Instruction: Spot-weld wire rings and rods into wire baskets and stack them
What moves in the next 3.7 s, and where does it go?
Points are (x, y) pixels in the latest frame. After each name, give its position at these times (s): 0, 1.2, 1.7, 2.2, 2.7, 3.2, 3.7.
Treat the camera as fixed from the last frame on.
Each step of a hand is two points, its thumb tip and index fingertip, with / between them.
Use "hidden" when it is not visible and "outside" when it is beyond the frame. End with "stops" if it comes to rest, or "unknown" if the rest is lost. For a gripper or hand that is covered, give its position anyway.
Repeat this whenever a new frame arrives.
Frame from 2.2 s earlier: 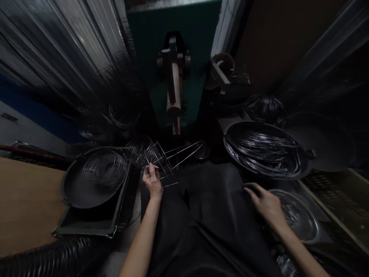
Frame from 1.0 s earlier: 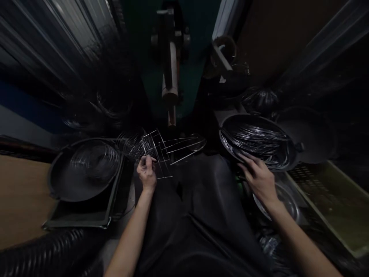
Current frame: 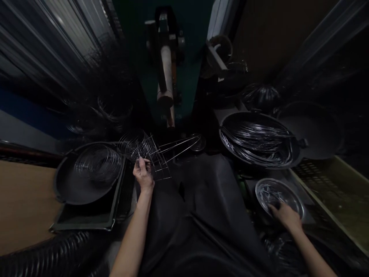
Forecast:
round wire basket with handle: (158, 158) (150, 149) (149, 150) (150, 149) (150, 151) (150, 153) (146, 151)
short metal rod: hidden (175, 135) (172, 133) (172, 130) (171, 128) (173, 129) (169, 127)
left hand: (141, 158)/(147, 163) (134, 155)/(142, 160) (134, 154)/(142, 159) (133, 151)/(141, 157) (130, 149)/(138, 155) (131, 149)/(139, 155) (127, 149)/(135, 155)

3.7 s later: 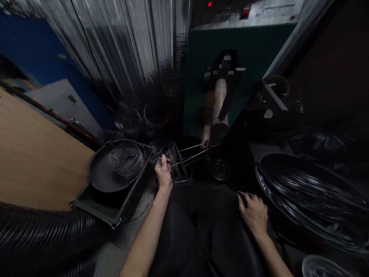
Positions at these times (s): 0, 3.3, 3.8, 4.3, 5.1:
round wire basket frame: hidden hidden hidden (201, 192) (218, 205)
left hand: (163, 156)/(167, 163) (131, 188)/(129, 182) unknown

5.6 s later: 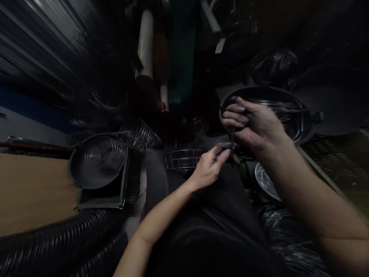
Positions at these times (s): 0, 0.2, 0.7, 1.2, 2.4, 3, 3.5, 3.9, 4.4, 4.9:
round wire basket frame: (183, 159) (183, 159) (183, 159) (183, 159) (183, 159) (170, 145) (157, 129) (151, 125) (152, 124) (154, 124)
curved handle wires: (233, 135) (230, 127) (200, 130) (195, 128) (185, 130) (175, 115) (163, 102) (163, 100) (163, 102) (162, 105)
left hand: (231, 153)/(238, 145) (226, 142)/(233, 141) (205, 113)/(207, 115) (203, 136)/(200, 133) (185, 149)/(180, 135) (171, 149)/(156, 130) (163, 135)/(143, 118) (159, 130)/(137, 112) (159, 127)/(137, 109) (159, 127)/(135, 108)
right hand: (236, 101)/(244, 103) (235, 97)/(228, 106) (206, 155)/(201, 158) (195, 149)/(193, 153) (180, 133)/(183, 134) (169, 120)/(176, 119) (155, 105)/(165, 105) (152, 102)/(163, 100) (155, 101)/(162, 98) (168, 91)/(168, 93)

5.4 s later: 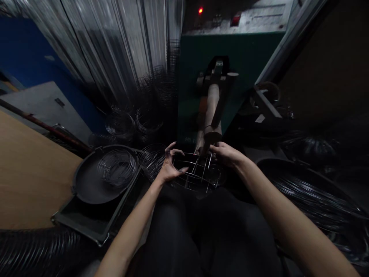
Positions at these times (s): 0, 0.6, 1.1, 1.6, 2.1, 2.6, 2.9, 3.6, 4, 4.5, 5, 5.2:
round wire basket frame: (197, 172) (197, 172) (196, 172) (195, 170) (195, 170) (196, 170) (197, 171) (199, 181) (230, 272) (204, 240) (226, 235) (224, 230)
curved handle wires: (208, 154) (208, 158) (205, 157) (203, 157) (201, 157) (205, 156) (208, 155) (213, 153) (219, 185) (227, 199) (213, 184) (225, 188)
left hand: (188, 168)/(176, 143) (187, 168)/(175, 144) (187, 168)/(175, 144) (187, 167)/(173, 142) (188, 166)/(174, 141) (187, 165)/(175, 141) (187, 165)/(175, 141) (190, 181)/(185, 157) (211, 263)/(219, 262) (235, 242)/(235, 228) (221, 205)/(223, 199) (234, 214)/(234, 206)
right hand: (203, 144)/(210, 147) (203, 141)/(209, 146) (203, 136)/(207, 139) (203, 133)/(205, 137) (203, 134)/(206, 139) (207, 135)/(214, 138) (208, 134)/(212, 136) (220, 139)/(218, 143) (242, 213)/(237, 203) (215, 180)/(210, 179) (213, 175)/(211, 175) (222, 178)/(218, 178)

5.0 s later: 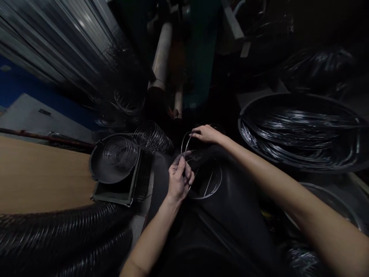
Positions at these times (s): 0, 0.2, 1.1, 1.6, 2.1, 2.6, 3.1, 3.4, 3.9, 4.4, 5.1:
round wire basket frame: (201, 177) (198, 174) (176, 183) (186, 182) (191, 182) (193, 179) (195, 177) (192, 181) (184, 153) (177, 136) (176, 134)
curved handle wires: (187, 142) (197, 142) (181, 142) (195, 144) (198, 145) (196, 135) (195, 134) (187, 141) (177, 109) stops
left hand: (184, 156)/(189, 151) (193, 159)/(199, 153) (191, 155)/(194, 155) (189, 139)/(189, 132) (187, 136)/(190, 133) (186, 135)/(190, 132) (194, 186)/(190, 165) (192, 187)/(195, 174) (177, 153)/(172, 139) (171, 138)/(167, 126) (168, 131)/(165, 120)
right hand: (191, 134)/(191, 135) (199, 134)/(198, 135) (194, 178)/(194, 177) (200, 182)/(199, 187) (200, 186)/(197, 187) (206, 164)/(203, 168) (197, 157)/(199, 157) (189, 165)/(193, 163) (170, 123)/(180, 124) (166, 109)/(175, 109) (170, 105)/(176, 106)

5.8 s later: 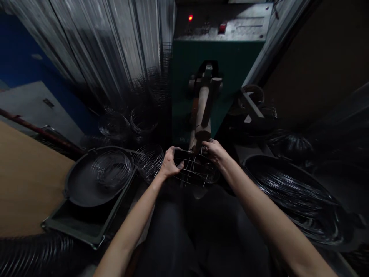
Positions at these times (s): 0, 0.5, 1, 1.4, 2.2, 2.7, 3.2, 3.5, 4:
round wire basket frame: (194, 168) (191, 167) (197, 169) (207, 203) outside outside outside outside (208, 275)
curved handle wires: (202, 146) (203, 146) (204, 146) (216, 167) (217, 204) (211, 193) (205, 189) (199, 186) (196, 164)
left hand: (182, 162)/(181, 152) (179, 161)/(178, 151) (181, 168)/(183, 154) (193, 182)/(195, 176) (201, 198)/(197, 208) (188, 195)/(197, 187) (188, 190)/(194, 183) (190, 189)/(193, 182) (190, 168)/(189, 166)
right hand: (196, 139)/(202, 141) (193, 141)/(198, 140) (204, 128)/(208, 132) (195, 190)/(192, 188) (244, 227)/(235, 222) (226, 212)/(224, 209) (220, 204)/(213, 189) (213, 196)/(205, 183) (211, 174)/(201, 164)

